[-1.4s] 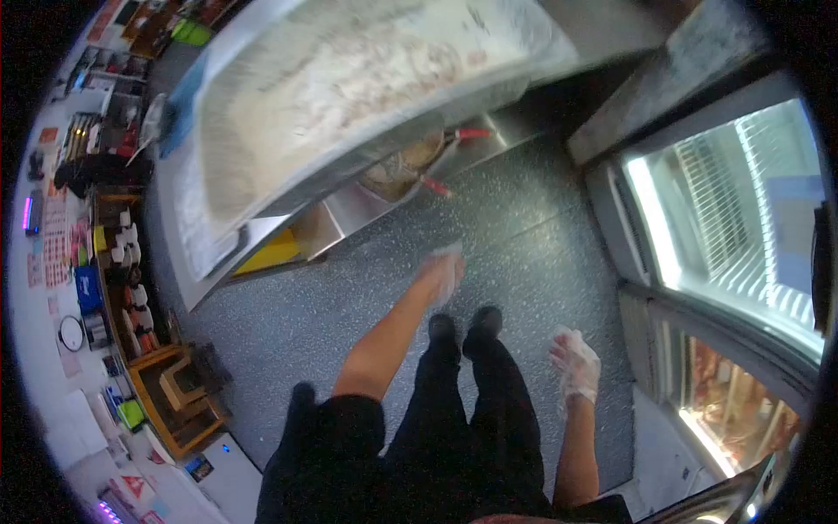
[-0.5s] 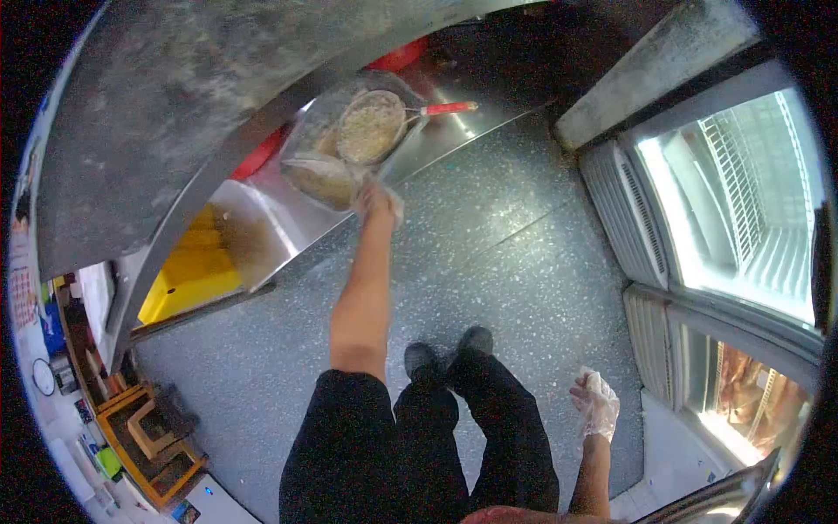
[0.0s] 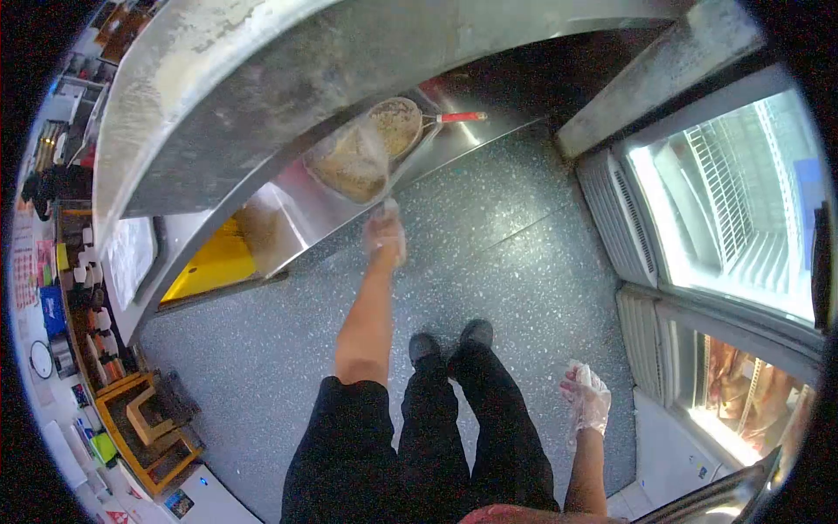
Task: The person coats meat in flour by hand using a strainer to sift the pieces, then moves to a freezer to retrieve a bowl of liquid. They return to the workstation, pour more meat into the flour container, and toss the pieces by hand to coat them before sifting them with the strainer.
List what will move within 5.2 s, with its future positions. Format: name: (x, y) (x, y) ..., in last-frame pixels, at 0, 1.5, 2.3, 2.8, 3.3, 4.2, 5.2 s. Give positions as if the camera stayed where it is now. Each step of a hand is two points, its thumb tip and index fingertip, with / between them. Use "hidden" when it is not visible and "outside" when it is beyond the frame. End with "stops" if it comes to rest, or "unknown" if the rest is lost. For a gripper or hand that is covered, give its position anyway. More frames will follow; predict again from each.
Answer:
wire strainer with red handle: (363, 151) hidden hidden outside hidden (161, 1) outside
metal bowl of batter with ladle: (80, 136) (80, 136) (87, 183) (102, 232) stops
left hand: (391, 204)/(395, 216) (82, 127)/(89, 122) (71, 203)/(80, 210) (91, 279)/(108, 273) (63, 102)/(98, 93) (111, 139)/(145, 143) (209, 188)/(201, 157)
right hand: (584, 362)/(573, 364) outside outside outside (176, 42)/(212, 43) unknown

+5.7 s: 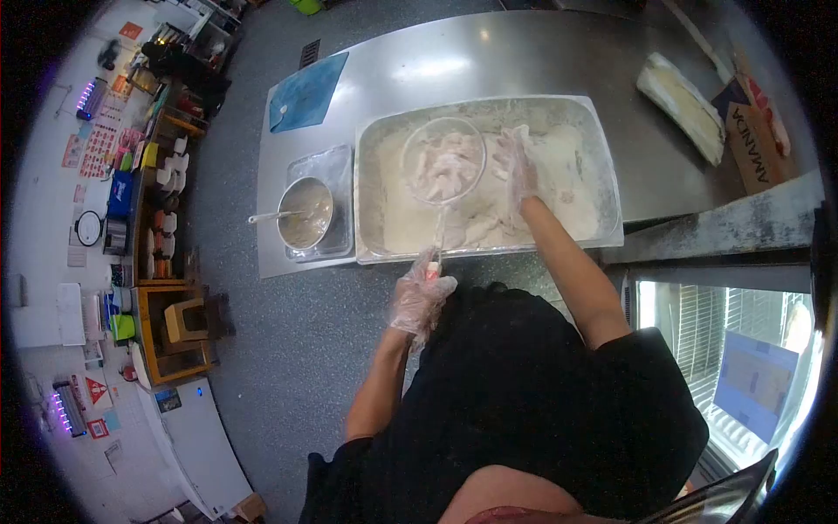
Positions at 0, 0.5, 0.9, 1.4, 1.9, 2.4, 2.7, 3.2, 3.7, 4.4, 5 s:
wire strainer with red handle: (444, 164) (451, 182) (417, 195) (396, 198) (393, 209) (388, 209) (367, 213) (359, 216) (370, 204) (384, 153) (433, 167)
handful of floured meat strips: (444, 162) (462, 174) (469, 182) (460, 197) (464, 207) (465, 216) (466, 214) (370, 168) (318, 222) stops
handful of floured meat strips: hidden hidden hidden hidden hidden hidden hidden hidden hidden (469, 217) (452, 149)
left hand: (453, 283)/(438, 253) (423, 296)/(414, 260) (381, 295)/(381, 258) (353, 288)/(365, 260) (339, 285)/(352, 267) (340, 286)/(351, 266) (329, 283)/(336, 272) (332, 278)/(332, 279) (342, 283)/(347, 279) (365, 255)/(357, 237) (434, 264)/(418, 247)
right hand: (513, 133)/(503, 135) (434, 192)/(438, 166) (444, 179)/(448, 166) (422, 212)/(435, 189) (429, 221)/(442, 195) (434, 227)/(444, 212) (437, 225)/(446, 217) (328, 184)/(337, 175) (308, 168)/(323, 152) (465, 209)/(484, 191) (445, 151)/(447, 140)

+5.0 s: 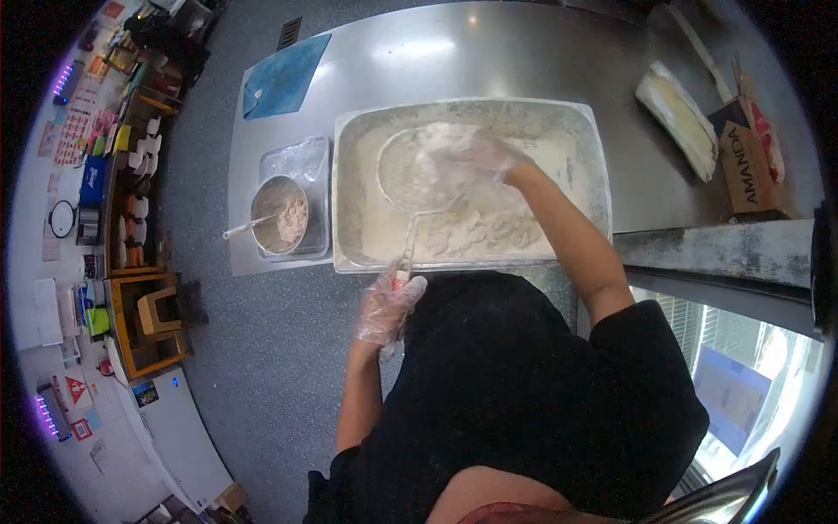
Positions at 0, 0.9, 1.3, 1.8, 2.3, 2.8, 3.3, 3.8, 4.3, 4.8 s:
wire strainer with red handle: (422, 173) (439, 163) (421, 160) (449, 177) (454, 180) (457, 183) (440, 188) (395, 190) (369, 190) (378, 181)
handful of floured meat strips: (445, 157) (441, 160) (430, 158) (452, 173) (483, 173) (486, 189) (471, 196) (472, 183) (304, 189) (291, 215)
left hand: (419, 279)/(402, 257) (437, 292)/(420, 263) (424, 288)/(409, 257) (428, 300)/(416, 266) (430, 301)/(419, 266) (420, 301)/(416, 266) (395, 300)/(394, 269) (352, 288)/(360, 266) (340, 281)/(346, 270) (351, 275)/(349, 249)
right hand: (438, 161)/(439, 146) (510, 135)/(495, 126) (508, 134)/(494, 125) (456, 162)/(463, 134) (464, 186)/(476, 175) (474, 207)/(476, 194) (465, 212)/(464, 202) (453, 186)/(448, 177) (284, 199)/(283, 191) (317, 157)/(315, 151)

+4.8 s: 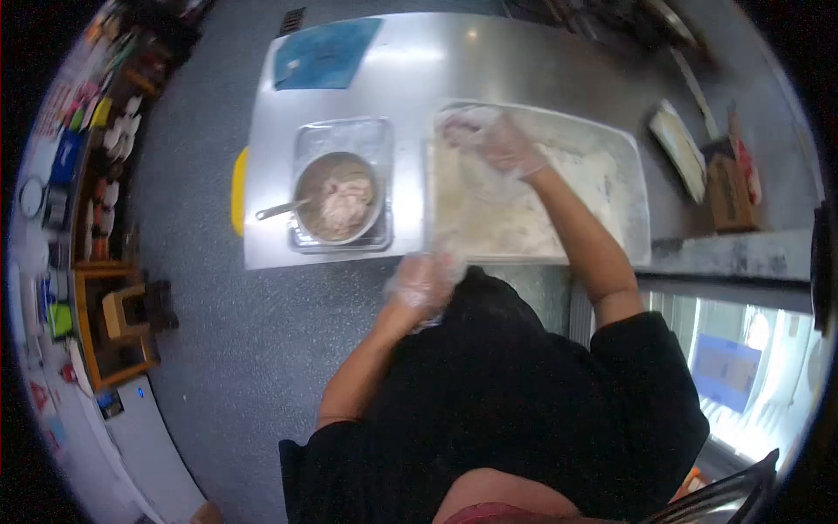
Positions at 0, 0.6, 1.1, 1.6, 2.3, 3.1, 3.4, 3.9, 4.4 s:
wire strainer with red handle: (495, 170) (474, 145) (468, 148) (508, 164) (512, 158) (519, 171) (551, 174) (545, 167) (544, 167)
handful of floured meat strips: hidden hidden (507, 190) (514, 161) (518, 155) (516, 169) (564, 166) (553, 169) (539, 164)
left hand: (455, 264)/(447, 237) (458, 250)/(442, 232) (472, 255)/(450, 244) (515, 274)/(488, 250) (525, 281)/(500, 254) (526, 289)/(499, 265) (542, 287)/(519, 257) (541, 283)/(518, 254) (532, 290)/(512, 259)
right hand: (453, 131)/(443, 125) (490, 167)/(502, 154) (503, 195)/(503, 182) (552, 149)/(553, 135) (530, 225)/(529, 216) (584, 192)/(574, 169) (576, 169)/(575, 154) (601, 162)/(579, 150) (605, 165)/(579, 149)

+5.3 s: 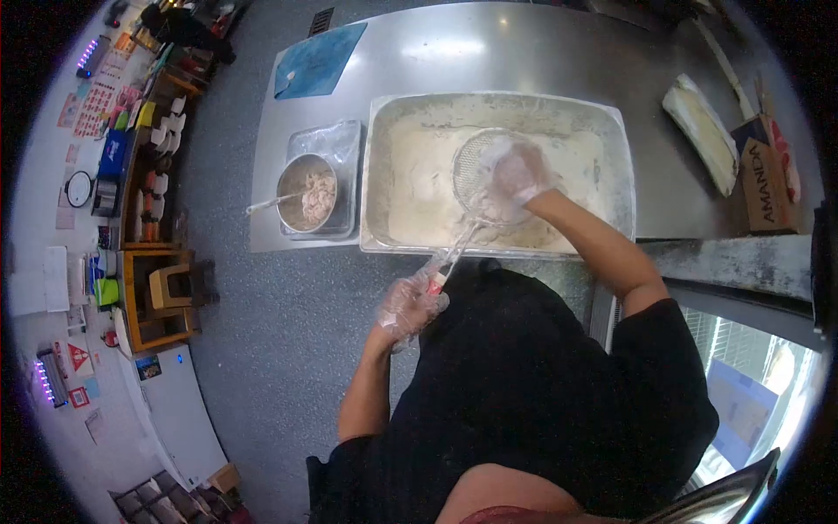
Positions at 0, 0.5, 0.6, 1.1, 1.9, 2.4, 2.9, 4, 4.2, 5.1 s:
wire strainer with red handle: (488, 179) (482, 182) (481, 186) (465, 181) (452, 181) (387, 170) (391, 163) (410, 145) (408, 143) (418, 143)
handful of floured meat strips: (501, 181) (499, 185) (498, 182) (495, 181) (494, 157) (326, 161) (315, 198) stops
left hand: (446, 296)/(441, 265) (439, 297)/(435, 269) (439, 300)/(438, 274) (422, 301)/(423, 275) (400, 284)/(397, 274) (356, 266)/(355, 264) (357, 253)/(360, 250) (364, 254)/(365, 224) (363, 255)/(363, 224) (355, 236)/(352, 209)
right hand: (481, 173)/(483, 160) (477, 196)/(473, 184) (477, 193)/(475, 179) (479, 197)/(485, 177) (473, 159)/(472, 156) (313, 181)/(304, 167) (350, 136)/(357, 123) (431, 208)/(432, 204) (458, 193)/(457, 190) (502, 202)/(504, 201)

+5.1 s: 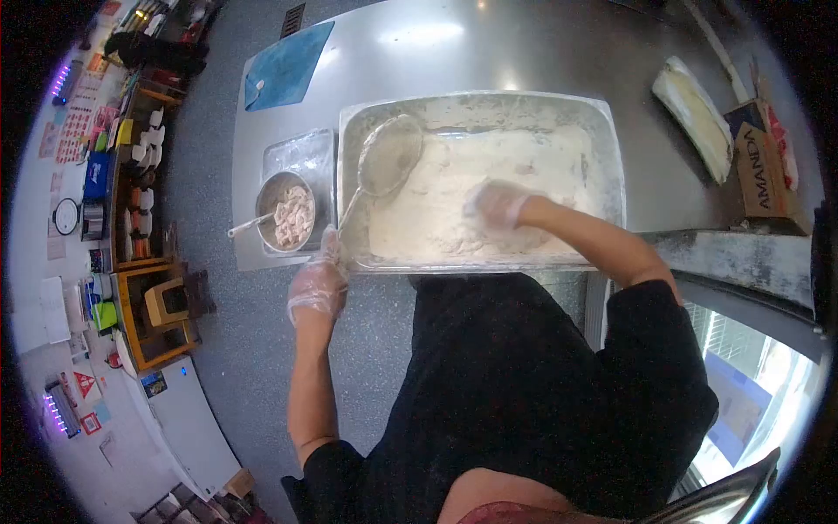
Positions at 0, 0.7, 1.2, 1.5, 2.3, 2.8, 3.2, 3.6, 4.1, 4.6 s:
wire strainer with red handle: (389, 157) (445, 190) (446, 183) (423, 174) (445, 179) (418, 170) (431, 170) (484, 176) (467, 172) (462, 168)
handful of floured meat strips: hidden (479, 199) (449, 179) (425, 168) (444, 176) (421, 166) (432, 166) (476, 171) (468, 166) (464, 164)
left hand: (333, 262)/(328, 233) (382, 259)/(373, 246) (383, 277)/(383, 279) (390, 287)/(388, 271) (414, 308)/(396, 270) (412, 308)/(394, 269) (412, 307)/(400, 270) (434, 304)/(423, 265) (437, 310)/(427, 270) (438, 309)/(428, 270)
right hand: (483, 209)/(485, 207) (495, 194)/(494, 180) (512, 124)/(507, 117) (490, 169)/(493, 149) (478, 241)/(484, 233) (480, 228)/(479, 222) (524, 188)/(527, 162) (515, 142)/(524, 110) (541, 148)/(521, 134) (547, 146)/(517, 139)

